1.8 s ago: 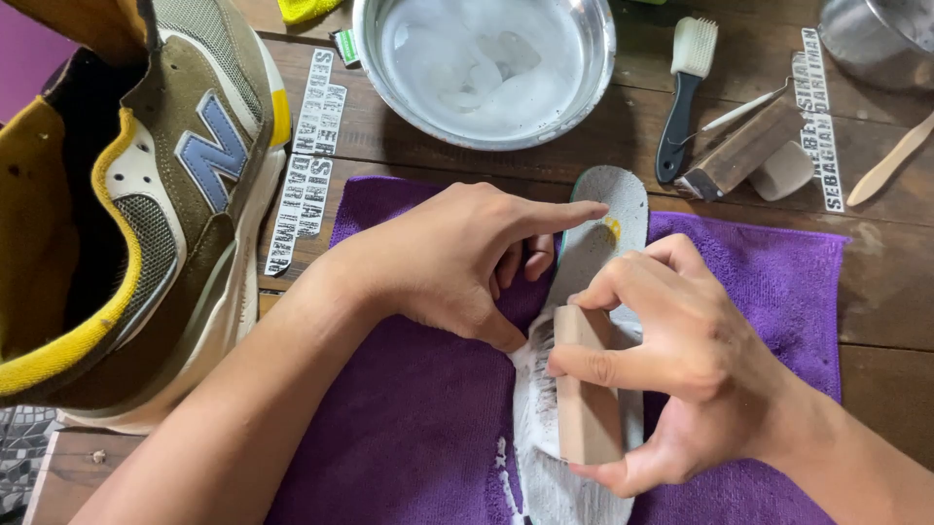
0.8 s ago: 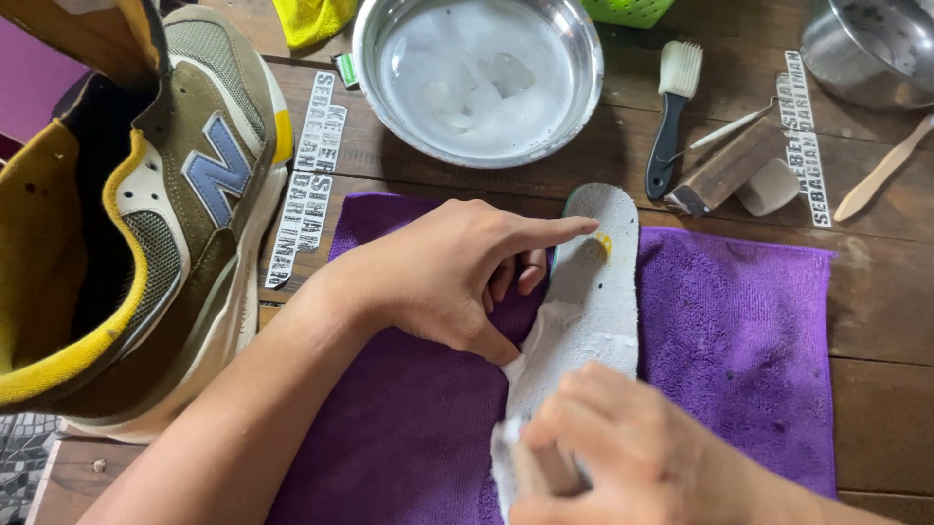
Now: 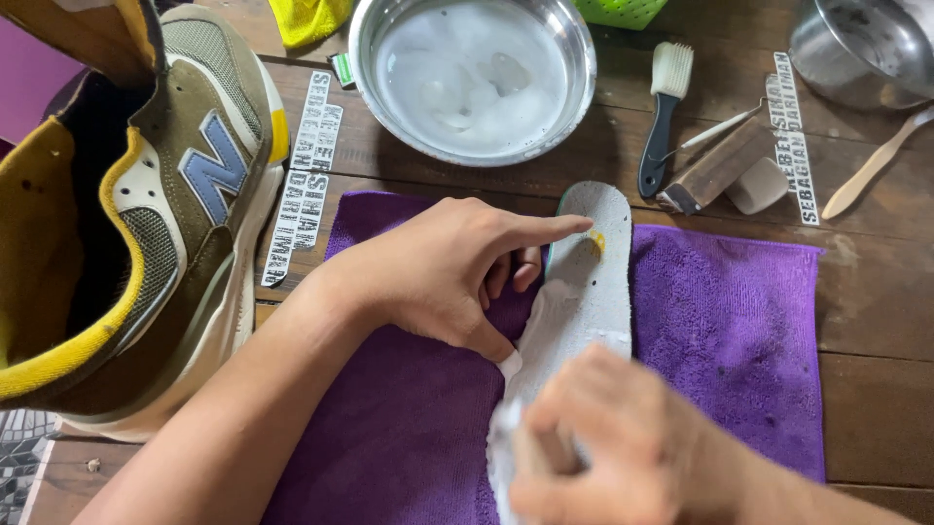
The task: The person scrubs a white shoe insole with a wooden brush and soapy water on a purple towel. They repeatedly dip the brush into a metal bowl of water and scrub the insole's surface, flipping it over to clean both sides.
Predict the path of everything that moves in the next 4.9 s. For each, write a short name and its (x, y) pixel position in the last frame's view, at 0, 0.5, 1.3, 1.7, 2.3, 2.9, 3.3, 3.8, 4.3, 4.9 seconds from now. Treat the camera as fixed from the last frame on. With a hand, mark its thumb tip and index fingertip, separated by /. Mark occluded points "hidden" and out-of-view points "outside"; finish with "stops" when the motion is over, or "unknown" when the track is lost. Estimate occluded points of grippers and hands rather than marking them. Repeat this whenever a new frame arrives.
wooden block scrub brush: (537, 459) (535, 469) (533, 466) (565, 452) (601, 328) (615, 262) (615, 257) (626, 276) (626, 338) (666, 383)
white shoe insole: (569, 350) (567, 352) (571, 355) (566, 349) (567, 366) (574, 371) (576, 369) (577, 370) (577, 361) (576, 355)
left hand: (499, 370)/(596, 223) (499, 364)/(595, 223) (507, 380)/(602, 223) (503, 367)/(605, 204) (497, 358)/(590, 197) (508, 366)/(542, 255) (507, 364)/(528, 268) (509, 369)/(525, 272) (513, 371)/(537, 270) (512, 368)/(566, 241)
right hand: (522, 435)/(525, 468) (519, 484)/(510, 489) (497, 506)/(530, 438) outside/(526, 451) (576, 382)/(581, 308) (587, 316)/(604, 241) (585, 313)/(600, 236) (592, 335)/(613, 262) (599, 399)/(602, 318) (659, 459)/(623, 380)

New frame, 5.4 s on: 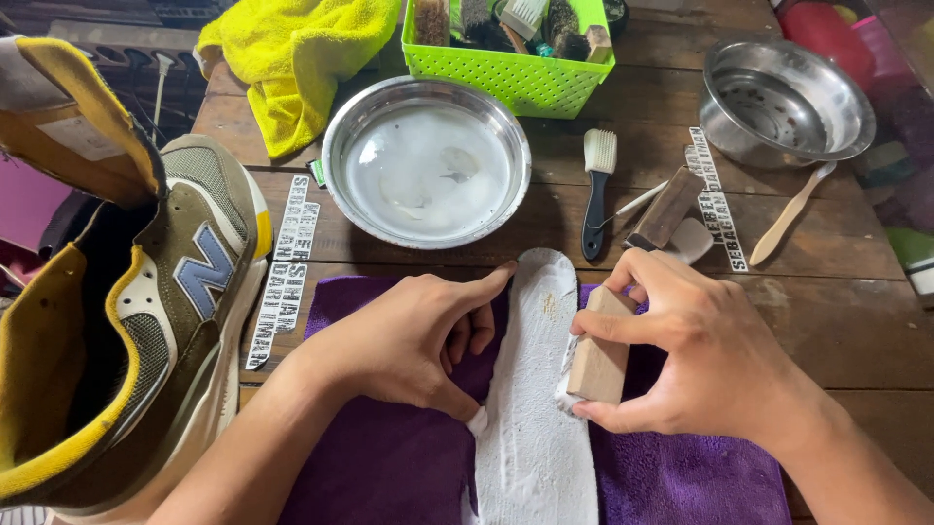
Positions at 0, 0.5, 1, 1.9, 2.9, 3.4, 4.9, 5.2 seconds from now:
wooden block scrub brush: (597, 350) (641, 263) (486, 156) (480, 163) (493, 152) (502, 176) (582, 278) (570, 300)
white shoe insole: (533, 405) (538, 399) (535, 396) (532, 385) (533, 384) (532, 392) (532, 380) (536, 377)
left hand: (477, 432)/(519, 302) (477, 432)/(497, 329) (470, 435)/(503, 321) (464, 434)/(485, 331) (467, 435)/(478, 333) (469, 440)/(494, 326) (471, 435)/(482, 334) (470, 427)/(473, 339)
right hand: (569, 406)/(576, 339) (612, 331)/(628, 232) (502, 210)/(455, 137) (502, 204)/(447, 159) (516, 210)/(460, 154) (533, 230)/(466, 191) (599, 339)/(592, 178) (559, 350)/(556, 260)

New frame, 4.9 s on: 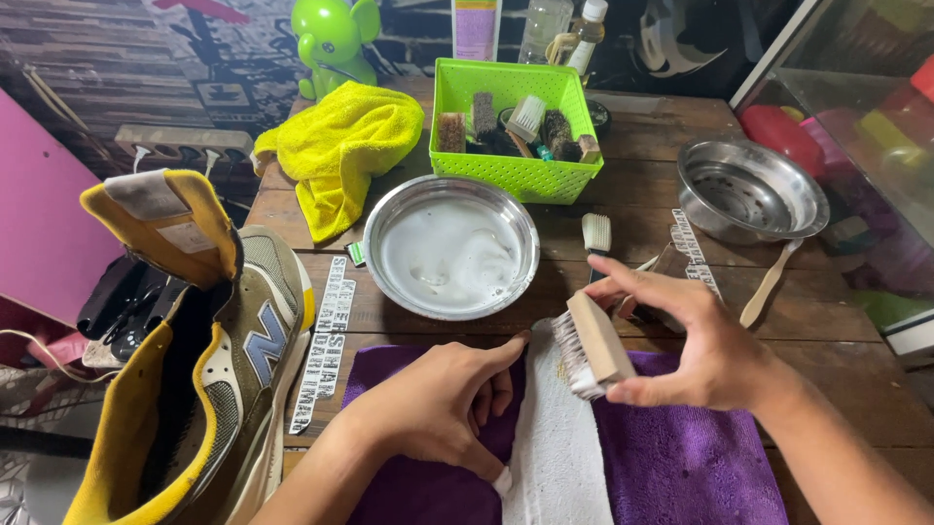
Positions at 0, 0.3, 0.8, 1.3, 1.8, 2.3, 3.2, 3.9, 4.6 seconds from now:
wooden block scrub brush: (593, 344) (582, 363) (576, 390) (563, 363) (567, 356) (561, 399) (585, 362) (579, 464) (600, 447)
right hand: (611, 398)/(595, 260) (575, 410)/(569, 329) (563, 449)/(558, 362) (553, 410)/(549, 334) (556, 404)/(555, 330) (549, 458)/(543, 371) (575, 412)/(568, 341) (579, 507)/(548, 442) (599, 521)/(571, 419)

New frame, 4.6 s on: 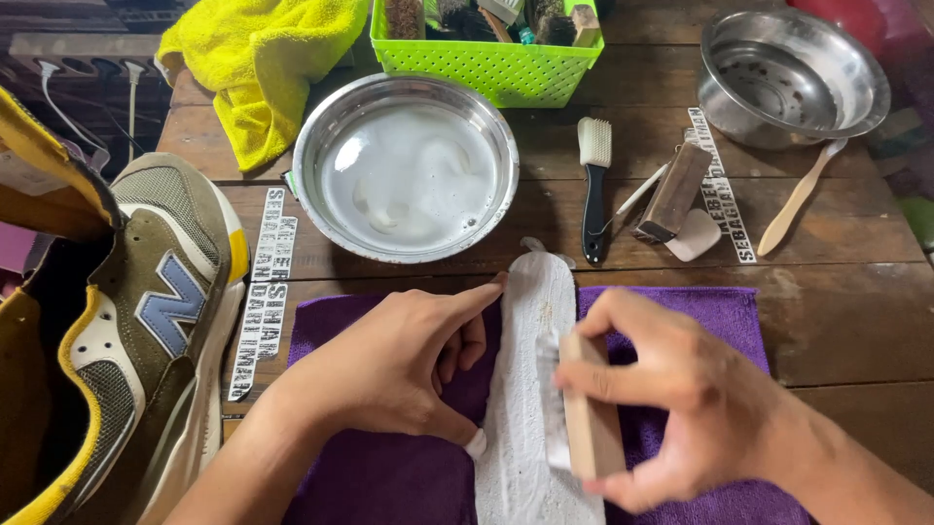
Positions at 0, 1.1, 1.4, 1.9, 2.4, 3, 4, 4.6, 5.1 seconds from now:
wooden block scrub brush: (587, 408) (610, 416) (612, 400) (616, 438) outside (589, 504) outside outside (569, 412)
white shoe insole: (528, 408) (534, 418) (535, 416) (534, 425) (533, 433) (529, 433) (526, 423) (531, 425) (526, 445)
left hand: (474, 450)/(478, 354) (472, 448)/(471, 356) (475, 454)/(478, 356) (473, 454)/(474, 357) (478, 466)/(480, 355) (479, 465)/(474, 356) (471, 453)/(466, 362) (469, 453)/(494, 341) (485, 475)/(464, 362)
right hand: (583, 487)/(553, 379) (627, 504)/(565, 404) (610, 478)/(572, 388) (625, 523)/(602, 417) outside outside/(557, 488) outside/(508, 508) outside (563, 492)/(555, 394)

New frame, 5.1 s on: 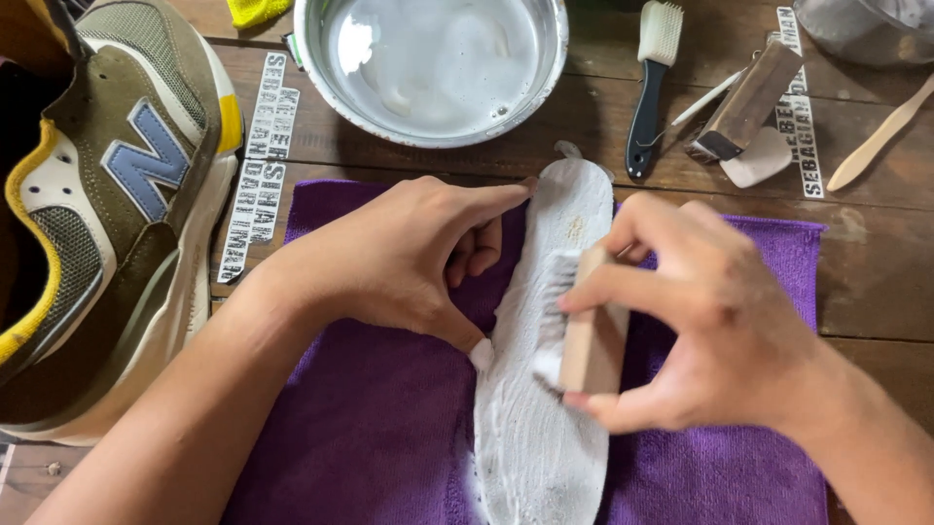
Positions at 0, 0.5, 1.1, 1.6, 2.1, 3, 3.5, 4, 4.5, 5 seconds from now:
wooden block scrub brush: (588, 327) (602, 389) (560, 448) (614, 328) (634, 310) (578, 465) (552, 449) (525, 454) (560, 412) (601, 257)
white shoe insole: (537, 356) (540, 345) (539, 331) (540, 349) (544, 348) (545, 339) (542, 330) (544, 326) (538, 322) (545, 336)
left hand: (489, 382)/(476, 263) (487, 380)/(480, 259) (484, 373)/(478, 262) (489, 385)/(479, 266) (489, 380)/(481, 265) (487, 386)/(481, 262) (484, 382)/(480, 260) (485, 384)/(485, 260) (484, 385)/(495, 255) (485, 386)/(551, 188)
right hand: (570, 407)/(576, 305) (575, 447)/(575, 371) (547, 496)/(523, 449) (606, 405)/(593, 312) (616, 376)/(618, 291) (551, 491)/(585, 458) (544, 452)/(555, 434) (548, 446)/(511, 419) (544, 432)/(513, 427) (580, 331)/(584, 238)

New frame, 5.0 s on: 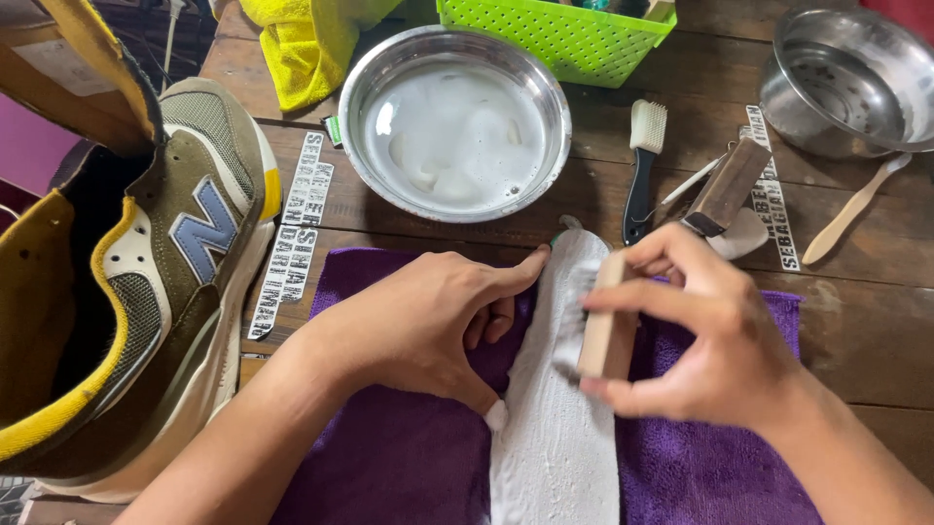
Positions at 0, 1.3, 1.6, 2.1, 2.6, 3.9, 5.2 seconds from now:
wooden block scrub brush: (604, 321) (584, 389) (623, 313) (697, 378) (829, 287) (593, 381) (603, 369)
white shoe insole: (555, 394) (545, 397) (565, 404) (564, 413) (589, 400) (559, 453) (566, 442)
left hand: (498, 442)/(558, 257) (490, 423)/(569, 252) (501, 440)/(582, 244) (571, 297)/(567, 297) (574, 295)/(562, 308) (514, 334)/(529, 316) (520, 331)/(544, 310)
right hand: (586, 389)/(589, 304) (567, 467)/(565, 373) (594, 379)/(611, 296) (701, 498)/(673, 358) outside/(810, 239) (571, 449)/(580, 329) (579, 439)/(585, 337)

